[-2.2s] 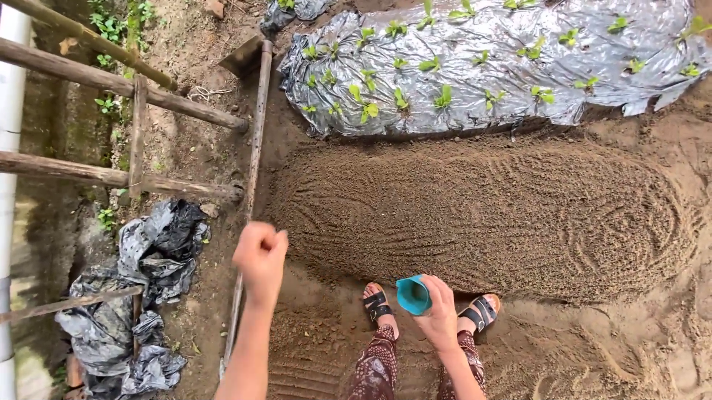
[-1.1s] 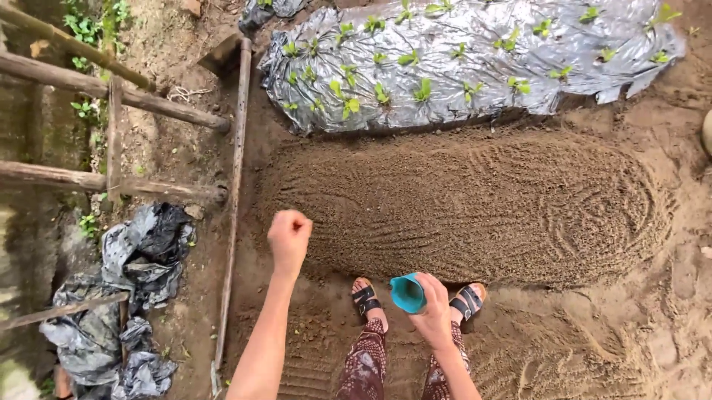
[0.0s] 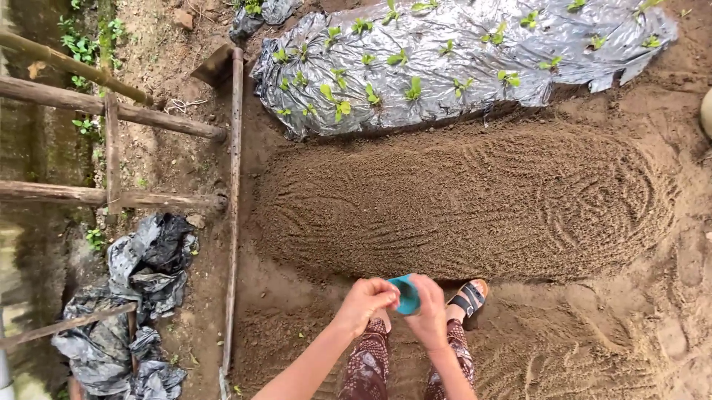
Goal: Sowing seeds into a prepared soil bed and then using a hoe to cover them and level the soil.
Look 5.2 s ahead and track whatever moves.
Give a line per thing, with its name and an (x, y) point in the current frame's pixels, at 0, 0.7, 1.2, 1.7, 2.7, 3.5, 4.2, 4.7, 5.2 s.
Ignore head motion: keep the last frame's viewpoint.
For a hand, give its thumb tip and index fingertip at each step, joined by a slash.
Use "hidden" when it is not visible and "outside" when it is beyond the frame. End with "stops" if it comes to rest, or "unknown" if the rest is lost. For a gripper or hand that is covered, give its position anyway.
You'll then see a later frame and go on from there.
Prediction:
small teal plastic cup: (406, 296) (417, 300) (416, 299) (416, 298) (452, 303) (528, 304) (501, 293) (492, 291) (528, 301)
left hand: (397, 300)/(399, 297) (316, 225)/(312, 220) (263, 250)/(256, 235) (335, 272)/(332, 280) (446, 312)/(443, 310) (357, 211)/(354, 195) (328, 270)/(323, 257) (461, 285)/(465, 284) (535, 305)/(537, 308)
right hand: (394, 304)/(408, 278) (413, 307)/(425, 282) (411, 306)/(426, 280) (411, 304)/(424, 281) (445, 308)/(458, 288) (510, 310)/(546, 291) (485, 300)/(516, 278) (479, 301)/(504, 277) (522, 308)/(539, 284)

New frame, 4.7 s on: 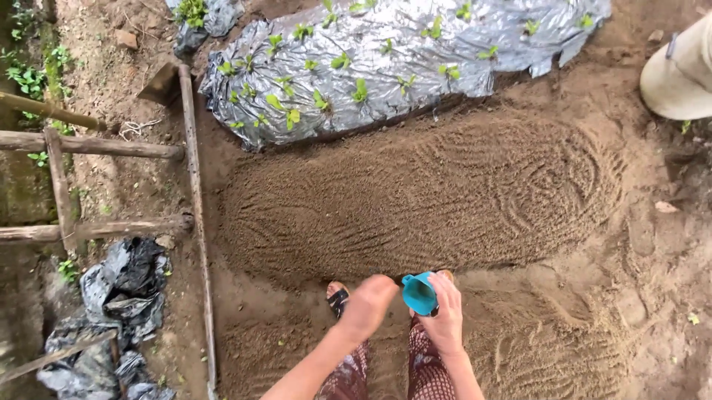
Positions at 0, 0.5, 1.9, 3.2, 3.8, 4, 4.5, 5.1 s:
small teal plastic cup: (421, 294) (460, 298) (541, 295) (345, 306) (359, 307) stops
left hand: (390, 292)/(394, 290) (463, 304)/(464, 307) (467, 263)/(477, 261) (363, 325)/(358, 326) (260, 296)/(247, 309) (287, 248)/(287, 238) (181, 229)/(179, 223) (169, 289)/(167, 281)
right hand: (410, 305)/(429, 281) (457, 306)/(469, 282) (524, 301)/(562, 287) (367, 324)/(347, 299) (359, 317)/(363, 292) (356, 322)/(363, 297) stops

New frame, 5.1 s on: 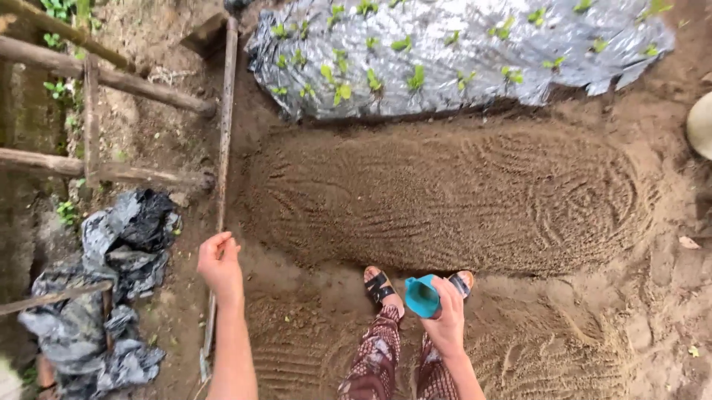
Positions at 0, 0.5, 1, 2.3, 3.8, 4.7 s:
small teal plastic cup: (423, 297) (402, 305) (505, 306) (489, 295) (394, 293) (420, 291)
left hand: (232, 246)/(231, 238) (404, 314)/(404, 311) (515, 323)/(517, 326) (292, 247)/(300, 244) (195, 214)/(200, 221) (405, 297)/(407, 301)
right hand: (420, 309)/(432, 286) (417, 325)/(406, 292) (495, 314)/(513, 294) (482, 302)/(505, 278) (390, 309)/(398, 279) (415, 304)/(425, 276)

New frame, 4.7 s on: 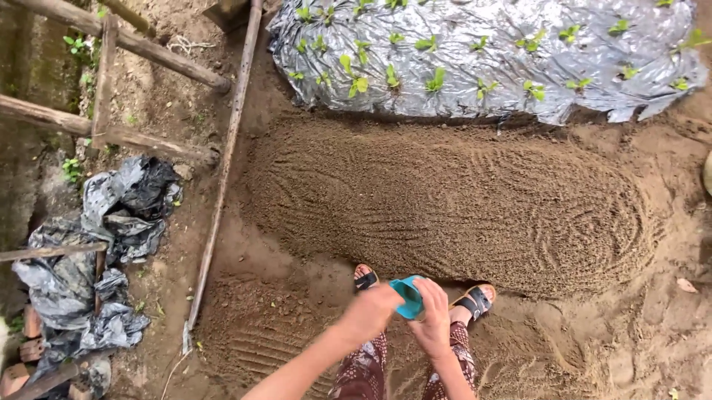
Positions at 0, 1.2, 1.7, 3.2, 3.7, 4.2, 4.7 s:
small teal plastic cup: (408, 297) (508, 320) (567, 335) (643, 365) (632, 361) (614, 353) (558, 331)
left hand: (392, 301)/(394, 305) (443, 173)/(448, 164) (606, 203)/(625, 196) outside (708, 312)/outside (605, 349)/(603, 352) (541, 347)/(548, 346)
right hand: (402, 308)/(416, 282) (493, 325)/(527, 308) (550, 337)/(590, 327) (662, 340)/(686, 330) (607, 357)/(658, 361) (599, 355)/(633, 349) (557, 342)/(558, 329)

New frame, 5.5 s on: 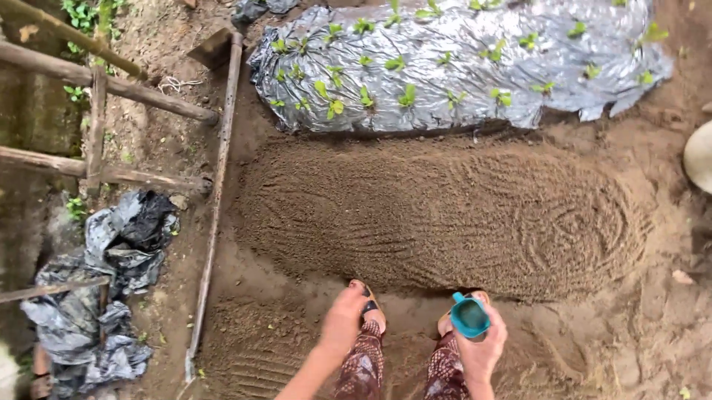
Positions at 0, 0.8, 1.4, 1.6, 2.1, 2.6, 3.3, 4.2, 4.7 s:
small teal plastic cup: (469, 317) (380, 294) (363, 287) (378, 299) (495, 316) (570, 337) (598, 366) (457, 330) (456, 329)
left hand: (357, 312)/(366, 299) (169, 225)/(162, 215) (377, 311)/(379, 311) (390, 316)/(389, 319) (383, 227)/(388, 226) (556, 196)/(571, 184) outside (453, 346)/(454, 348) (441, 355)/(446, 349)
right hand: (453, 325)/(489, 309) (371, 301)/(390, 276) (370, 311)/(363, 280) (392, 324)/(381, 290) (482, 320)/(512, 306) (548, 339)/(595, 330) (570, 361)/(628, 362) (468, 363)/(457, 323) (448, 335)/(469, 318)

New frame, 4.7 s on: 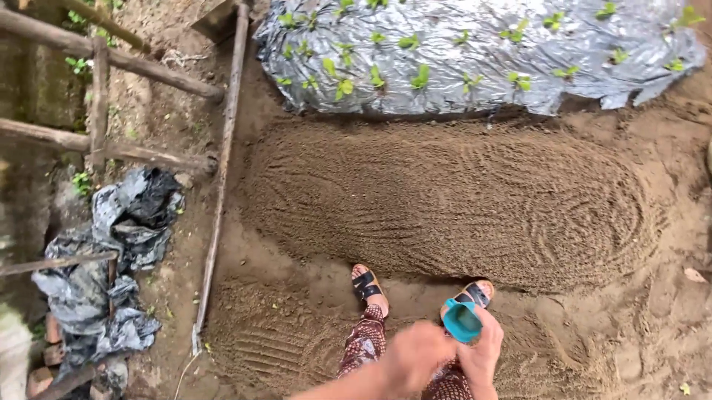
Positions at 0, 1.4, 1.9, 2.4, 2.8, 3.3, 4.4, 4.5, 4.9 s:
small teal plastic cup: (463, 321) (397, 292) (420, 310) (534, 348) (558, 342) (540, 335) (405, 312) (412, 317) (488, 340)
left hand: (449, 350)/(455, 344) (359, 278)/(361, 279) (427, 322)/(427, 323) (695, 332)/outside outside/(710, 269) (431, 195)/(433, 197) (411, 326)/(415, 327) (413, 329)/(415, 330) (474, 390)/(481, 385)
right hand: (454, 327)/(477, 311) (393, 300)/(405, 275) (423, 331)/(423, 300) (511, 339)/(547, 327) (541, 346)/(580, 336) (524, 338)/(562, 327) (419, 343)/(409, 305) (407, 335)/(413, 307) (473, 338)/(503, 327)

